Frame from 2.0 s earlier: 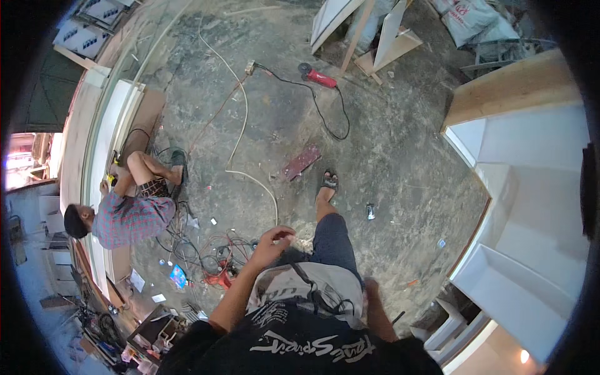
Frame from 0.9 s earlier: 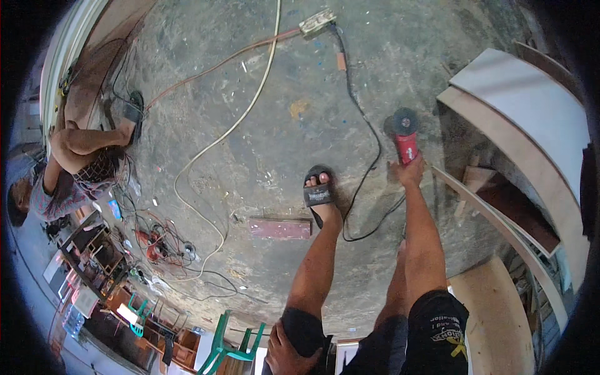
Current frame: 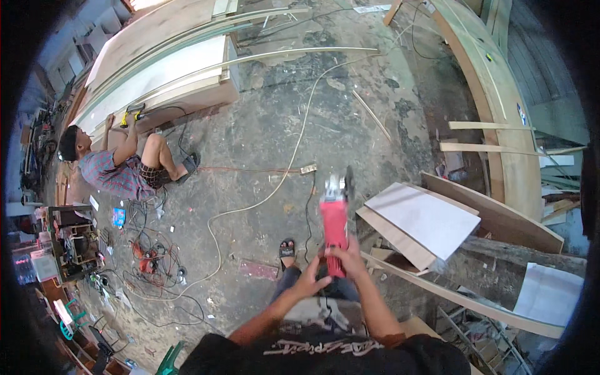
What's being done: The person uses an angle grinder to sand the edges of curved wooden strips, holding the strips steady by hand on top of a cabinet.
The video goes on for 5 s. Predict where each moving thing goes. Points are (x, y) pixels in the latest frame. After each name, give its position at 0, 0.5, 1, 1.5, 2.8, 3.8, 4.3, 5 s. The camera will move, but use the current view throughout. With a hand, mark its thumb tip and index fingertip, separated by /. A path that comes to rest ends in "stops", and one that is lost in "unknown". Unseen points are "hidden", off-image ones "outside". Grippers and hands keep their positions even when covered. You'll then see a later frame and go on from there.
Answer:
red angle grinder: (335, 223) (395, 139) (400, 84) (398, 75) (396, 57) (399, 58) (397, 56) (388, 28)
left hand: (331, 276)/(324, 249) (351, 177)/(350, 168) (329, 28)/(340, 47) unknown
right hand: (329, 248)/(333, 235) (395, 147)/(398, 137) (394, 79)/(395, 85) (393, 61)/(394, 69) (384, 55)/(387, 56) (392, 54)/(394, 55) (392, 55)/(392, 55) (390, 24)/(392, 29)

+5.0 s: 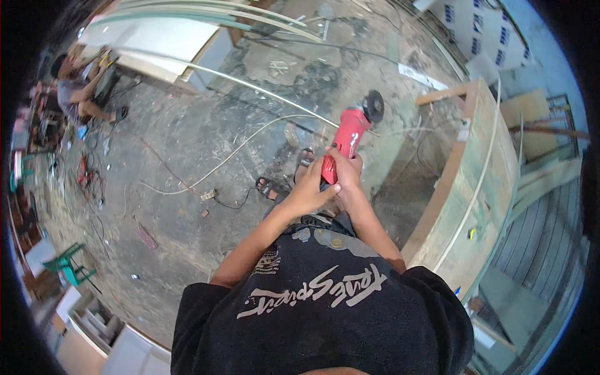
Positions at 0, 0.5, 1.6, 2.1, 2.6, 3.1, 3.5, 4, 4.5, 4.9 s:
red angle grinder: (348, 139) (385, 145) (413, 135) (412, 128) (391, 123) (403, 140) (425, 152) (458, 104) (454, 76) (445, 79)
left hand: (334, 186)/(320, 152) (361, 187)/(359, 157) (406, 170)/(402, 146) (416, 161)/(404, 145) (397, 143)/(382, 144) (413, 171)/(405, 157) (430, 184)/(424, 178) (413, 157)/(402, 136) (411, 115)/(392, 104) (410, 137)/(404, 137)
right hand: (331, 146)/(342, 148) (367, 151)/(376, 152) (401, 142)/(403, 141) (397, 140)/(401, 137) (385, 138)/(391, 136) (404, 133)/(391, 137) (418, 149)/(411, 149) (456, 94)/(451, 94) (450, 68)/(444, 69) (441, 75)/(435, 75)

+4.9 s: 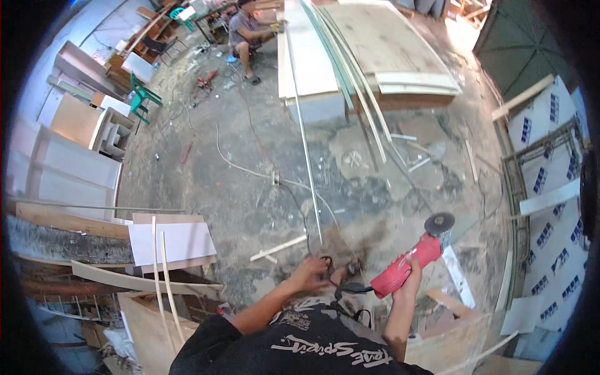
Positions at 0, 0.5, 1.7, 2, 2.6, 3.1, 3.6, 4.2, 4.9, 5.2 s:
red angle grinder: (411, 262) (386, 250) (383, 256) (384, 261) (384, 262) (386, 263) (385, 263) (381, 263) (377, 256) (378, 250)
left hand: (325, 276)/(321, 271) (343, 281)/(343, 256) (337, 286)/(340, 268) (338, 293)/(342, 273) (340, 295)/(343, 274) (341, 294)/(345, 273) (344, 296)/(349, 273) (343, 300)/(352, 281) (344, 294)/(353, 274) (348, 289)/(355, 268)
right hand: (408, 253)/(405, 250) (382, 241)/(380, 237) (381, 250)/(377, 241) (382, 257)/(377, 246) (381, 259)/(378, 247) (384, 259)/(382, 247) (380, 261)/(380, 248) (375, 261)/(374, 251) (369, 254)/(370, 245) (369, 247)/(370, 238)

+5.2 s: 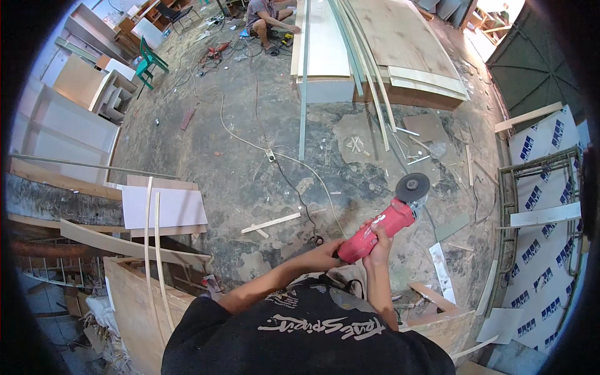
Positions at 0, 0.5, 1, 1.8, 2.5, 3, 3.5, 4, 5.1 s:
red angle grinder: (382, 228) (385, 211) (336, 167) (353, 83) (355, 115) (360, 137) (363, 140) (364, 124) (353, 135)
left hand: (348, 263)/(356, 244) (338, 249)/(344, 229) (252, 178)/(257, 162) (246, 105)/(248, 101) (326, 68)/(328, 63) (348, 81)/(355, 72) (348, 77)/(358, 73) stops
right hand: (374, 223)/(375, 216) (381, 204)/(379, 200) (336, 157)/(336, 157) (353, 76)/(356, 80) (355, 111)/(358, 116) (359, 134)/(363, 139) (367, 137)/(369, 142) (353, 124)/(363, 126) (356, 132)/(356, 137)

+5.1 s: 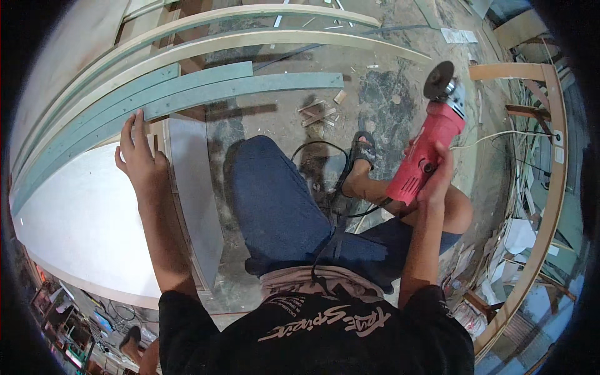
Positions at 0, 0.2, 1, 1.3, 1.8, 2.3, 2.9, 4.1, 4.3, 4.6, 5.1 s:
red angle grinder: (429, 145) (436, 156) (363, 150) (360, 144) (357, 147) (366, 146) (364, 147) (359, 147) (359, 148) (358, 148) (374, 145)
left hand: (150, 150)/(140, 107) (167, 143)/(155, 110) (367, 182)/(352, 163) (361, 177)/(352, 167) (360, 175)/(353, 173) (291, 154)/(271, 145) (169, 105)/(159, 90) stops
right hand: (432, 137)/(421, 133) (446, 152)/(431, 136) (345, 147)/(357, 132) (341, 145)/(352, 130) (337, 146)/(346, 135) (341, 147)/(351, 135) (345, 146)/(355, 135) (340, 147)/(348, 135) (338, 148)/(346, 136) (337, 148)/(345, 136) (355, 148)/(359, 137)

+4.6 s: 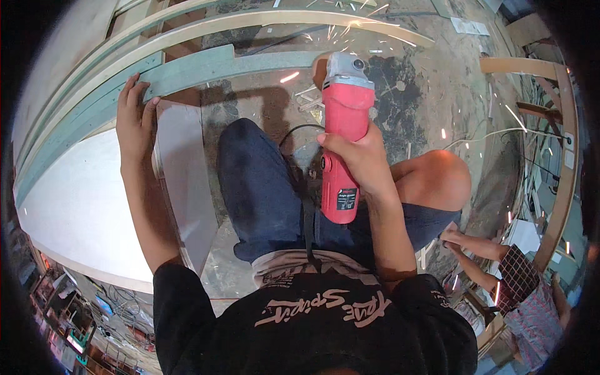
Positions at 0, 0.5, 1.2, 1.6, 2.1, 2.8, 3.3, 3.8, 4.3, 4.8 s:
red angle grinder: (345, 133) (364, 131) (357, 129) (354, 131) (352, 132) (355, 131) (375, 130) (359, 127) stops
right hand: (322, 132)/(332, 121) (341, 133)/(348, 121) (334, 145)/(347, 134) (331, 145)/(343, 134) (329, 145)/(341, 137) (333, 146)/(345, 135) (354, 148)/(364, 134) (339, 150)/(351, 135) (335, 148)/(348, 129) (334, 149)/(347, 130)

